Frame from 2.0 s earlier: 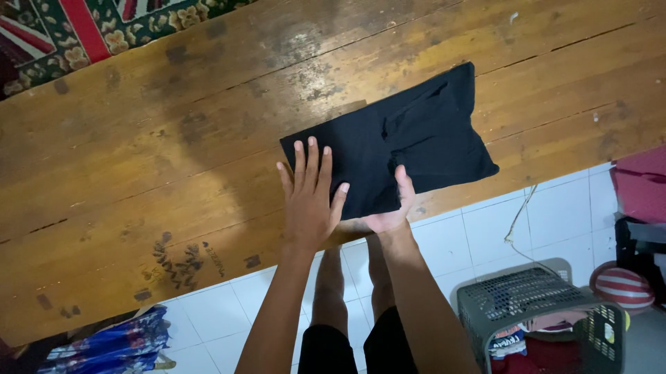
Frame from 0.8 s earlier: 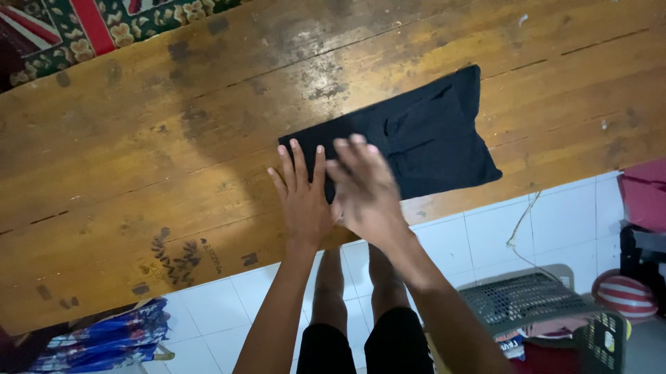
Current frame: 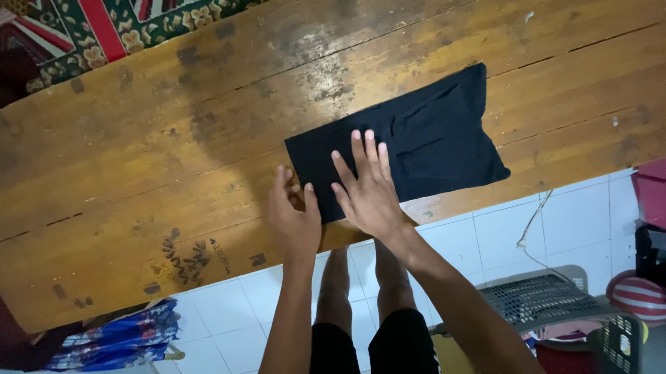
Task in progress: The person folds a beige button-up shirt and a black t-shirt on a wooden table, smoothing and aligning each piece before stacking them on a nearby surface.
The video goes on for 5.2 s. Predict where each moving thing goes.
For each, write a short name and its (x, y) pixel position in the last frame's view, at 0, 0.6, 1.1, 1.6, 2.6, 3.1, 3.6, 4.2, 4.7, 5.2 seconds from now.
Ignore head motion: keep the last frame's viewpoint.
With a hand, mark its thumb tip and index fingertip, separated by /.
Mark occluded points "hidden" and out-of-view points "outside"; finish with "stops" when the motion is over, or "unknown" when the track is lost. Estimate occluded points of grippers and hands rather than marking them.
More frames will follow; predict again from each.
black t-shirt: (402, 145) (399, 145) (392, 151) (381, 156) (371, 154) (376, 156) (372, 152) (376, 174) (355, 171) (358, 168)
left hand: (309, 187)/(284, 166) (303, 180)/(301, 182) (281, 160)/(279, 163) (295, 192)/(290, 182) (371, 175)/(360, 141) (375, 176)/(353, 138) (346, 175)/(305, 154) (376, 215)/(382, 213) (338, 216)/(324, 188) (354, 205)/(311, 166)
right hand: (332, 186)/(331, 155) (307, 200)/(303, 169) (299, 207)/(301, 174) (296, 214)/(294, 170) (418, 176)/(410, 123) (418, 167)/(431, 119) (388, 174)/(386, 159) (446, 156)/(410, 140) (404, 187)/(422, 164) (340, 157)/(341, 116)

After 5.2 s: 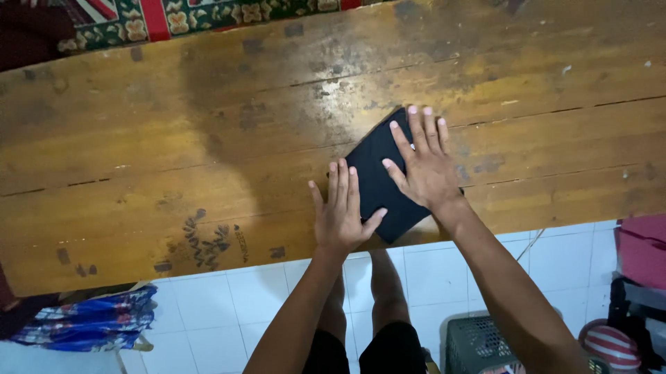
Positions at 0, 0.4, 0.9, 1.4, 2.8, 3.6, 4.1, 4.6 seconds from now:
black t-shirt: (395, 177) (392, 181) (391, 172) (386, 171) outside outside outside outside
left hand: (387, 210)/(355, 167) (398, 230)/(355, 171) (375, 216)/(339, 197) (372, 194)/(363, 200) outside outside outside outside
right hand: (383, 163)/(390, 126) (368, 191)/(360, 159) (472, 197)/(483, 178) (415, 233)/(403, 226) outside outside outside outside

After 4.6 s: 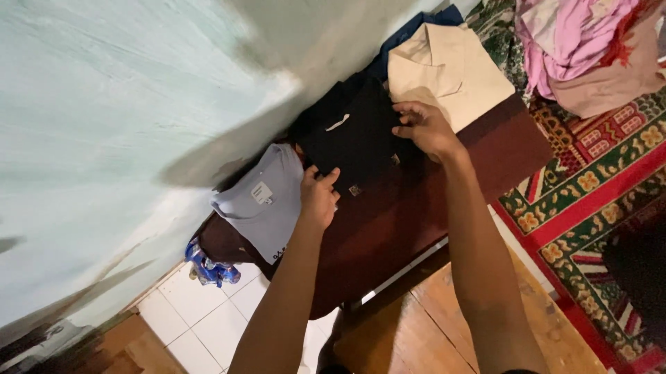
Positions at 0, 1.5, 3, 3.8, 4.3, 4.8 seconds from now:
left hand: (344, 164)/(324, 160) (384, 157)/(358, 120) (374, 183)/(379, 140) (389, 173)/(403, 145) (347, 208)/(338, 197) (352, 196)/(345, 198)
right hand: (391, 135)/(394, 111) (362, 150)/(356, 110) (410, 189)/(411, 176) (399, 170)/(409, 161) (411, 147)/(411, 148) (412, 144)/(418, 143)

